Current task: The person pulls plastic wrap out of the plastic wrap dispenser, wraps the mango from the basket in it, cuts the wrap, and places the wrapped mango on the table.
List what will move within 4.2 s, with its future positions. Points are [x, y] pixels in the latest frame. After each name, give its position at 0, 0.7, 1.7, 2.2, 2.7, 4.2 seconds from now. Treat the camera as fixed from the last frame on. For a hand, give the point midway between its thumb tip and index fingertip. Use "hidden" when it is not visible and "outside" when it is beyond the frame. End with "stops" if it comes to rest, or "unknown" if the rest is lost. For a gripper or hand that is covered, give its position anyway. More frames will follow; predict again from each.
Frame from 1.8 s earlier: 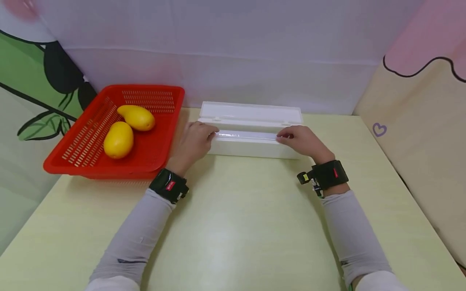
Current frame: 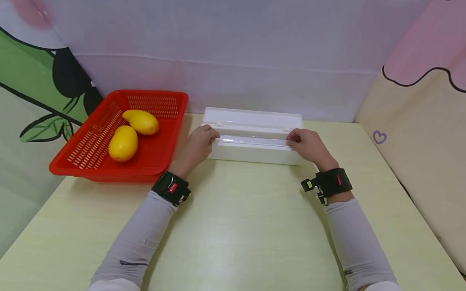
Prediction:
clear plastic wrap: [253, 141] [252, 139] [253, 136] [254, 135] [256, 135] [257, 131]
left hand: [212, 138] [210, 134] [208, 129] [207, 127] [209, 127] [206, 121]
right hand: [280, 142] [282, 139] [286, 132] [289, 129] [292, 126] [298, 119]

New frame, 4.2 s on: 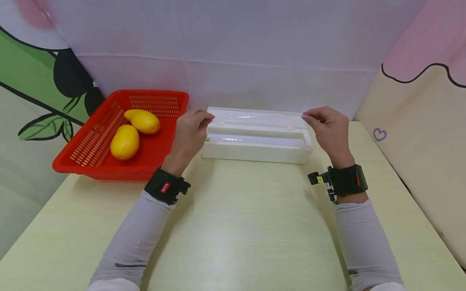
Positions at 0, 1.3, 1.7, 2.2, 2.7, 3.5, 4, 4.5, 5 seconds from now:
clear plastic wrap: [257, 129] [258, 123] [259, 121] [260, 120] [265, 115] stops
left hand: [207, 118] [203, 110] [204, 108] [201, 107] [205, 101] [201, 99] [200, 97] [196, 97] [195, 95]
right hand: [298, 116] [303, 108] [306, 105] [310, 104] [317, 97] [319, 94] [321, 93] [321, 94] [326, 93]

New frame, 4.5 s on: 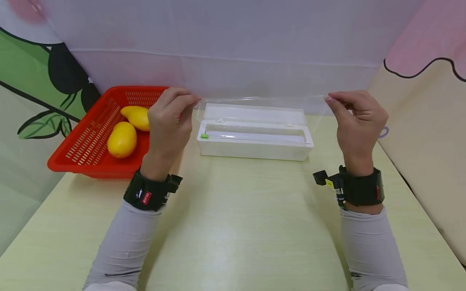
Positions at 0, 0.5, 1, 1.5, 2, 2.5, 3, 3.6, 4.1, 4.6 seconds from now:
clear plastic wrap: [260, 116] [261, 114] [267, 113] [268, 113] [269, 113] [271, 112] stops
right hand: [321, 96] [327, 95] [336, 92] [340, 91] [344, 91] [347, 91] [349, 92] [354, 92] [357, 91] [360, 91]

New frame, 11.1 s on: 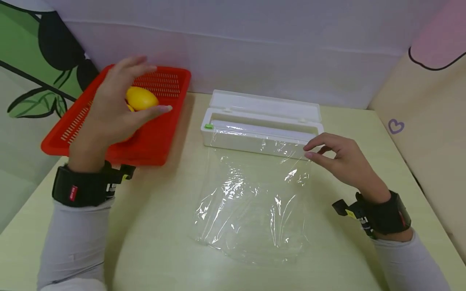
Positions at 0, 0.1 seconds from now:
left hand: [154, 90] [137, 79]

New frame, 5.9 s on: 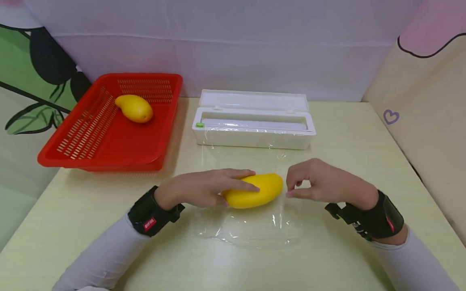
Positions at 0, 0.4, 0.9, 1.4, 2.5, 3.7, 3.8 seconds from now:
clear plastic wrap: [250, 189] [250, 189] [250, 189] [251, 190] [248, 179] [249, 173] [248, 173]
left hand: [234, 194] [233, 198] [231, 198] [232, 199] [234, 197] [229, 196] [224, 199]
right hand: [281, 197] [278, 228] [284, 240] [287, 230] [263, 192] [264, 169] [264, 168]

